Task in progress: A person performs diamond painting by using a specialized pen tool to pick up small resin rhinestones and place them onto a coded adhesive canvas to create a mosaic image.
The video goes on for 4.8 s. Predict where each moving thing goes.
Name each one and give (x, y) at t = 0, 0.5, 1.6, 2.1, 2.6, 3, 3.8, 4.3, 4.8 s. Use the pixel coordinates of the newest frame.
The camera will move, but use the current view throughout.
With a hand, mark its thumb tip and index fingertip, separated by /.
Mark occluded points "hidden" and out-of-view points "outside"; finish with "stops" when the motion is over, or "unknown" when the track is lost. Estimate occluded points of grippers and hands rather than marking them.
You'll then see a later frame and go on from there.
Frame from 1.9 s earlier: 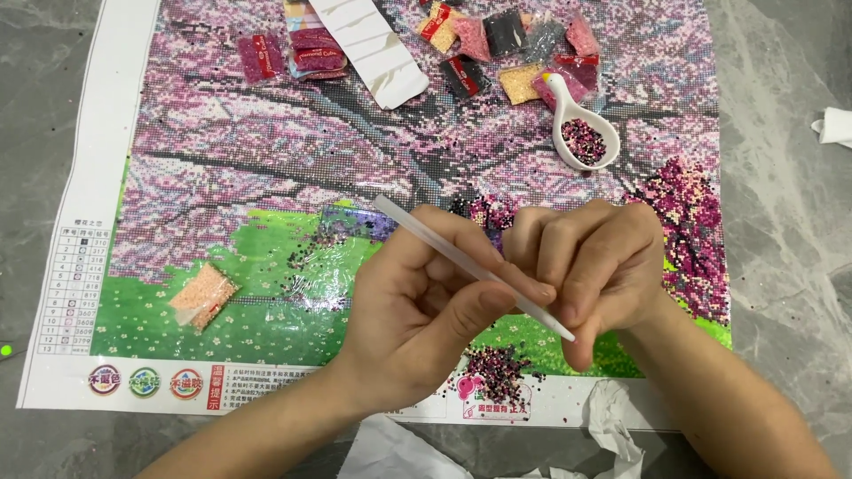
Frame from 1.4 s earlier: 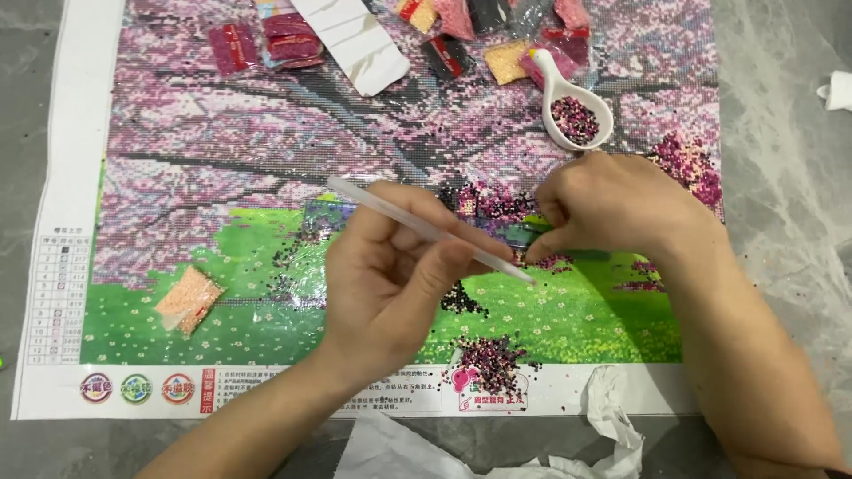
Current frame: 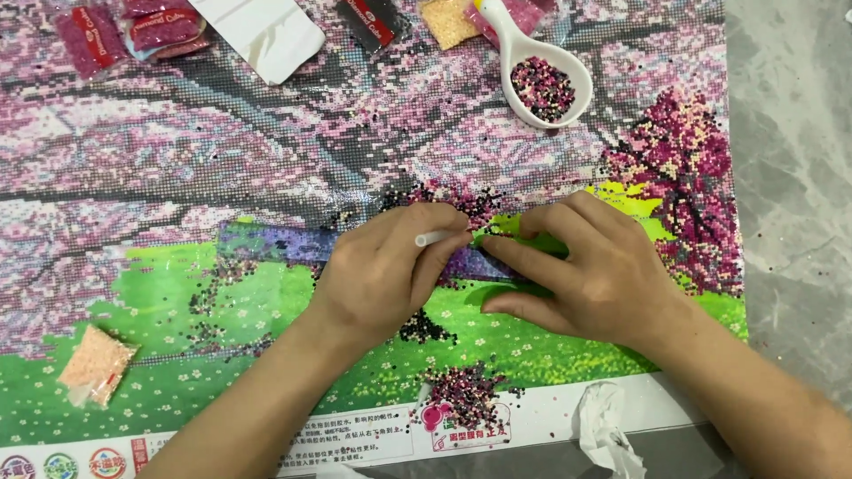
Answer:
translucent white diamond painting pen: (443, 236) (444, 238) (405, 205) (462, 259) (428, 248) (429, 250) (349, 225) (366, 233) (384, 241)
translucent blue plastic ruler: (455, 263) (458, 263) (441, 238) (400, 233) (409, 220) (408, 217) (403, 229) (395, 227) (396, 230)
left hand: (463, 239)/(458, 222) (466, 241)/(461, 221) (416, 223)/(431, 215) (428, 251)/(443, 241) (377, 260)/(398, 258) (362, 278)/(416, 231) (287, 260)/(326, 251) (296, 254)/(309, 259) (336, 251)/(346, 257)
right hand: (481, 308)/(489, 243) (478, 301)/(491, 232) (471, 324)/(477, 233) (465, 338)/(482, 242) (463, 346)/(482, 236) (445, 349)/(453, 234) (403, 364)/(408, 241) (413, 336)/(445, 245) (422, 326)/(467, 274)

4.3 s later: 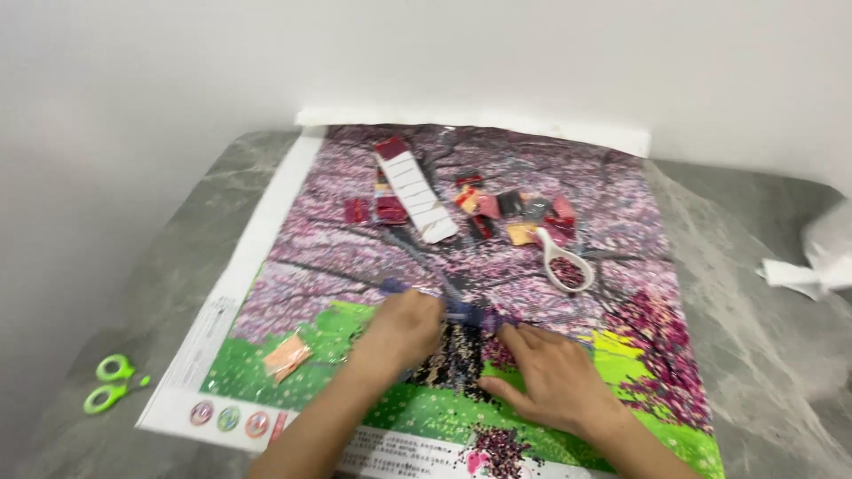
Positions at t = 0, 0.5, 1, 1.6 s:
left hand: (422, 321)/(424, 329) (445, 321)/(445, 332) (470, 321)/(465, 325) (401, 303)/(400, 311)
right hand: (478, 380)/(503, 339) (482, 379)/(514, 358) (482, 382)/(519, 364) (480, 386)/(514, 357)

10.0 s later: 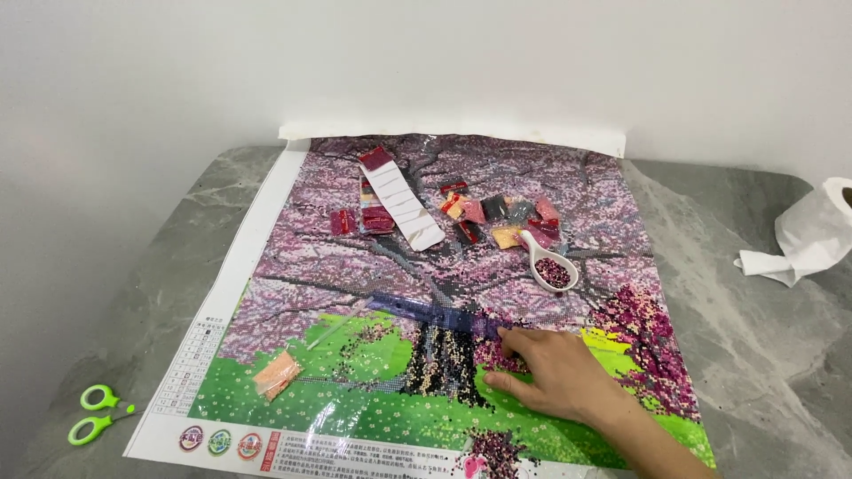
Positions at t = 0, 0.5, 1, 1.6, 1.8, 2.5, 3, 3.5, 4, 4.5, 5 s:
translucent white diamond painting pen: (328, 335) (328, 335) (328, 335) (355, 310) (346, 309) (389, 315) (383, 308) (428, 289) (497, 304) (497, 297) (508, 285)
translucent blue plastic ruler: (469, 322) (479, 321) (435, 295) stops
right hand: (482, 377)/(505, 353) (491, 358)/(499, 347) (537, 330)/(519, 323) (503, 418)/(496, 416) (473, 424)/(465, 417) (515, 382)/(517, 365) (562, 298)/(559, 295) (546, 291)/(542, 286) (577, 326)/(571, 309) (565, 336)/(565, 309) (573, 363)/(570, 343)

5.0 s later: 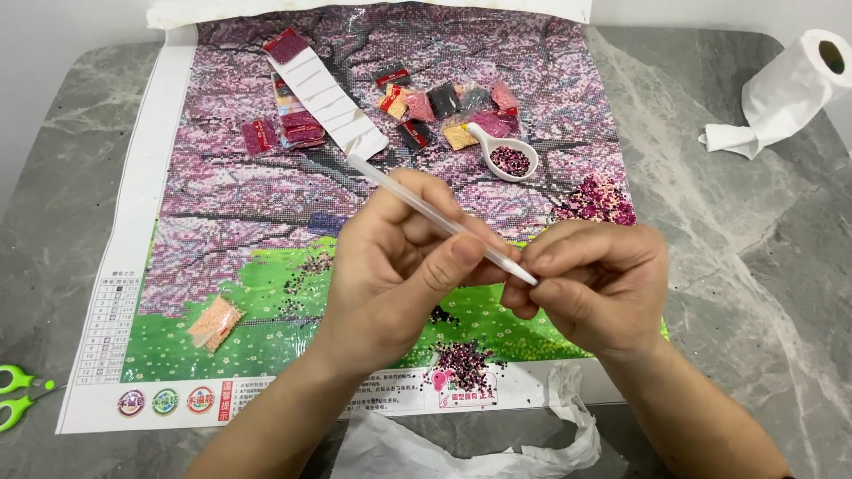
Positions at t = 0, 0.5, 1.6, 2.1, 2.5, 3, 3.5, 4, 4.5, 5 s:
translucent white diamond painting pen: (443, 221) (470, 264) (471, 265) (474, 262) (472, 264) (478, 272) (477, 268) (476, 265) (430, 310) (427, 322)
left hand: (473, 249)/(458, 220) (500, 286)/(476, 265) (491, 275)/(463, 262) (488, 273)/(469, 257) (488, 280)/(461, 262) (501, 289)/(469, 268) (497, 286)/(466, 266) (490, 282)/(468, 263) (473, 331)/(455, 305) (452, 335)/(451, 323)
right hand: (539, 293)/(535, 269) (570, 330)/(582, 317) (563, 278)/(577, 256) (562, 287)/(567, 259) (575, 295)/(584, 256) (563, 297)/(580, 260) (569, 298)/(581, 259) (576, 292)/(589, 255) (602, 147)/(592, 166) (496, 192)/(501, 194)

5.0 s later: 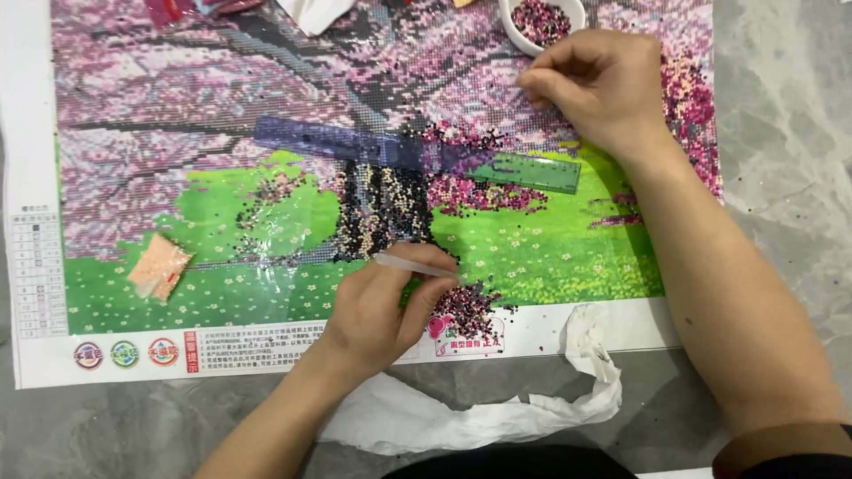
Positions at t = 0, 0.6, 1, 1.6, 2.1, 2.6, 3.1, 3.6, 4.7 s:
translucent white diamond painting pen: (417, 266) (439, 271) (405, 246) (442, 274) (408, 246) (292, 223) (361, 241) (353, 233) (316, 209)
left hand: (450, 282)/(449, 266) (464, 277)/(461, 264) (443, 264)/(442, 252) (465, 277)/(462, 266) (444, 264)/(442, 250) (349, 227)/(342, 217) (382, 247)/(379, 237) (381, 239)/(376, 225) (357, 210)/(351, 204)
right hand: (519, 70)/(527, 72) (509, 74)/(521, 74) (508, 76)/(521, 76) (512, 78)/(523, 79) (507, 76)/(522, 76) (513, 72)/(524, 72) (523, 74)/(535, 77) (529, 74)/(539, 77) (497, 90)/(517, 88)

